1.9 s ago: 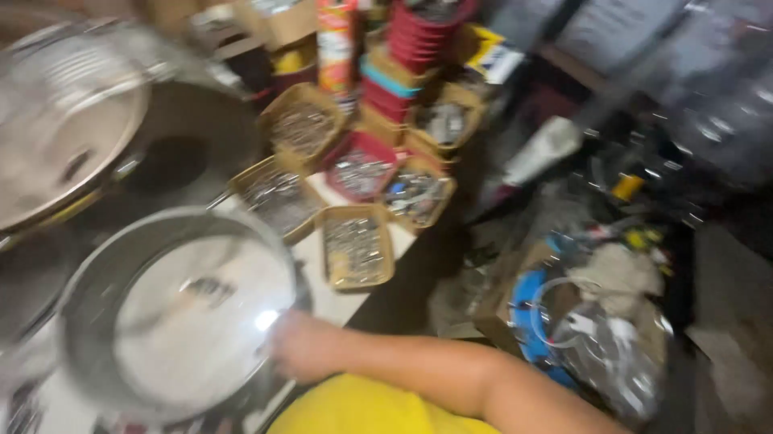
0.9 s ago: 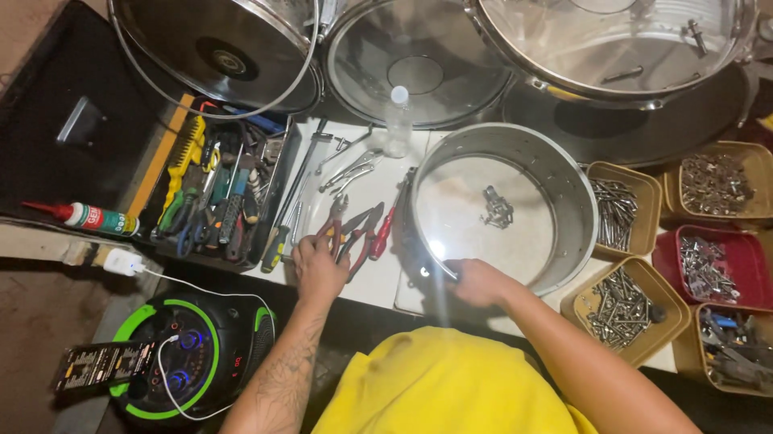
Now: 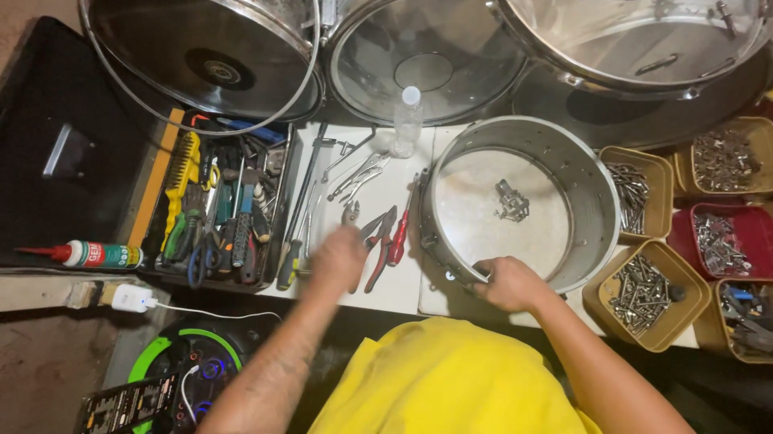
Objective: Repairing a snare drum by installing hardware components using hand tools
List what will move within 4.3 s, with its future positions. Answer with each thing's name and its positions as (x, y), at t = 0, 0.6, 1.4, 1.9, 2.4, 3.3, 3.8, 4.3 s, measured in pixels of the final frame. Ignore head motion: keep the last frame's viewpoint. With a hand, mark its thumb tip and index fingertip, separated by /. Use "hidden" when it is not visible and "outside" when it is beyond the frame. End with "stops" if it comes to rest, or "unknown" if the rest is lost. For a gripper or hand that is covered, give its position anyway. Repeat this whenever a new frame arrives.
green and yellow handled screwdriver: (296, 242) (296, 250) (295, 261) (401, 338) (413, 330) (418, 330) stops
left hand: (365, 251)/(359, 250) (312, 261)/(308, 250) (302, 284)/(286, 279) (390, 367)/(382, 346) (399, 361)/(391, 340) (400, 359)/(398, 349) (409, 362)/(402, 352) (403, 357)/(400, 350)
right hand: (473, 292)/(474, 282) (473, 295)/(474, 277) (467, 268)/(468, 268) (482, 275)/(465, 284) (480, 277)/(465, 282) (472, 277)/(466, 282) (473, 280)/(466, 283) (474, 285)/(466, 283)

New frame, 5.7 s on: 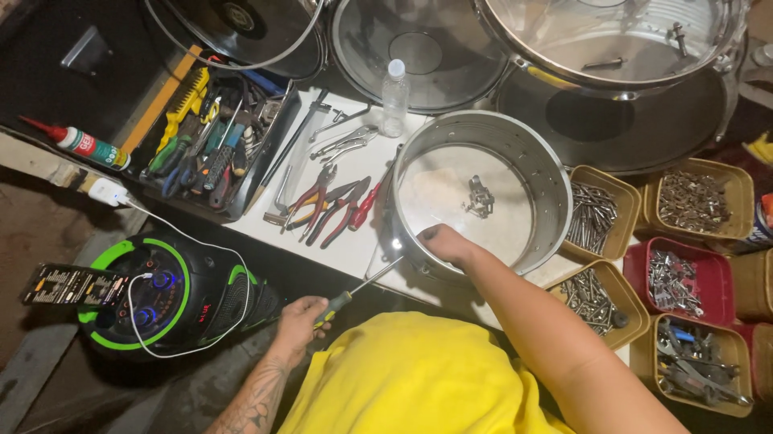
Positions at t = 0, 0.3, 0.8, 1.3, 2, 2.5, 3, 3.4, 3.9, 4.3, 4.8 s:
left hand: (326, 302)/(327, 303) (327, 302)/(329, 305) (329, 316)/(325, 303) (334, 312)/(342, 312) (341, 318)/(333, 297) (338, 312)/(333, 296) (339, 315)/(333, 298) stops
right hand: (419, 249)/(411, 254) (419, 237)/(412, 243) (413, 243)/(420, 253) (420, 258)/(415, 249) (420, 227)/(427, 221) (418, 219)/(419, 215) (422, 213)/(427, 210) (415, 232)/(419, 226) (426, 231)/(418, 230) (426, 237)/(420, 234) (425, 237)/(425, 240)

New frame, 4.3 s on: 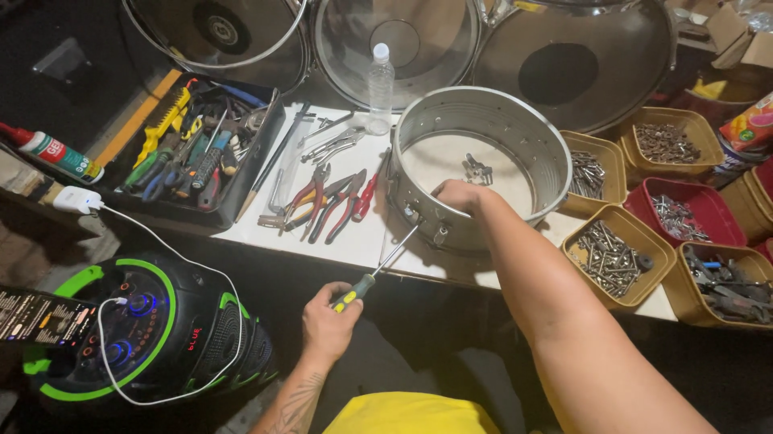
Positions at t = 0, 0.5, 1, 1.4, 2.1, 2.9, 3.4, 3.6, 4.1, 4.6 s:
right hand: (438, 210)/(429, 213) (436, 213)/(435, 218) (429, 194)/(433, 204) (436, 210)/(425, 213) (439, 210)/(427, 211) (435, 211)/(433, 218) (436, 211)/(430, 217) (433, 211)/(427, 215) stops

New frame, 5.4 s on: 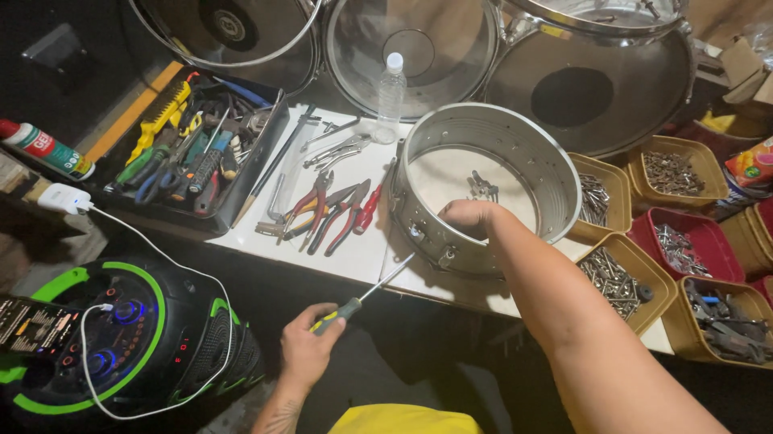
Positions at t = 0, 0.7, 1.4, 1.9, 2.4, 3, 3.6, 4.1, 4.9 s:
green and yellow handled screwdriver: (362, 297) (362, 281) (359, 288) (383, 265) (418, 217) (356, 227) (364, 276) (354, 267) (356, 270)
left hand: (340, 320)/(336, 310) (342, 307)/(338, 297) (337, 316)/(334, 307) (399, 297)/(388, 289) (425, 251)/(417, 246) (358, 266)/(344, 251) (345, 306)/(345, 284) (333, 284)/(336, 272) (341, 290)/(333, 279)
right hand: (440, 229)/(437, 238) (441, 233)/(436, 235) (445, 231)/(430, 234) (434, 233)/(426, 225) (431, 219)/(428, 220) (419, 219)/(416, 215) (425, 219)/(422, 226) (422, 213)/(422, 214) (417, 216)/(419, 218)

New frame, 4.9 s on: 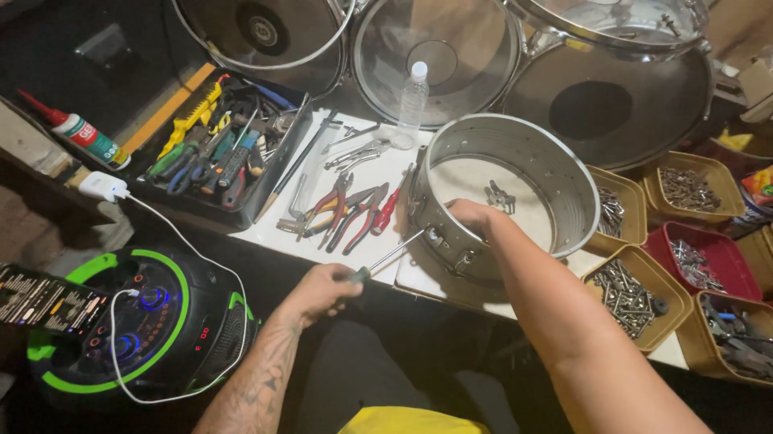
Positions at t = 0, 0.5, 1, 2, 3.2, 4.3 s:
green and yellow handled screwdriver: (374, 266) (370, 261) (376, 281) stops
left hand: (359, 285)/(351, 274) (332, 263)/(335, 266) (332, 296)/(342, 298) (348, 306)/(343, 302) (350, 308)/(345, 303) (341, 306)/(337, 295)
right hand: (434, 218)/(436, 219) (437, 220)/(435, 222) (448, 239)/(437, 242) (444, 236)/(435, 239) (449, 229)/(437, 228) (451, 236)/(436, 237)

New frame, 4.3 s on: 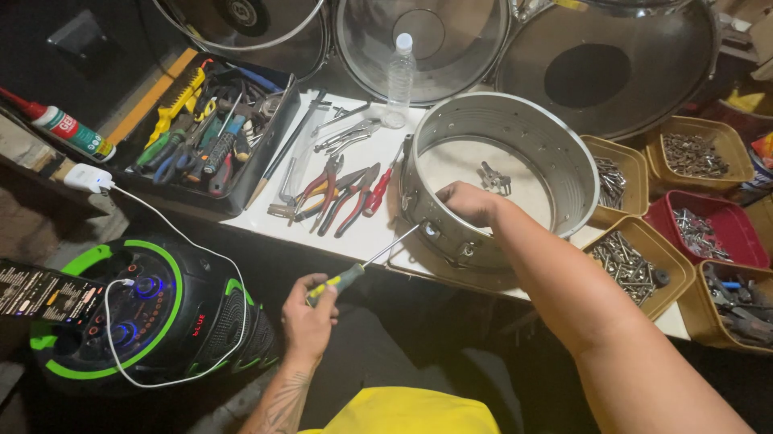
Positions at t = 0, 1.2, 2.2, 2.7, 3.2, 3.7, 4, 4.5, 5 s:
green and yellow handled screwdriver: (365, 263) (365, 264) (365, 264) (365, 265) (349, 259) (365, 228) (371, 219) (376, 223) (376, 223)
left hand: (332, 291)/(328, 280) (331, 287)/(329, 281) (331, 288)/(329, 282) (331, 288)/(329, 281) (316, 284)/(312, 277) (358, 264)/(347, 248) (399, 250)/(390, 235) (420, 242)/(420, 225) (421, 243)/(422, 235)
right hand: (442, 216)/(427, 217) (439, 202)/(433, 208) (438, 200)/(436, 210) (447, 210)/(435, 216) (438, 216)/(433, 224) (424, 215)/(422, 210) stops

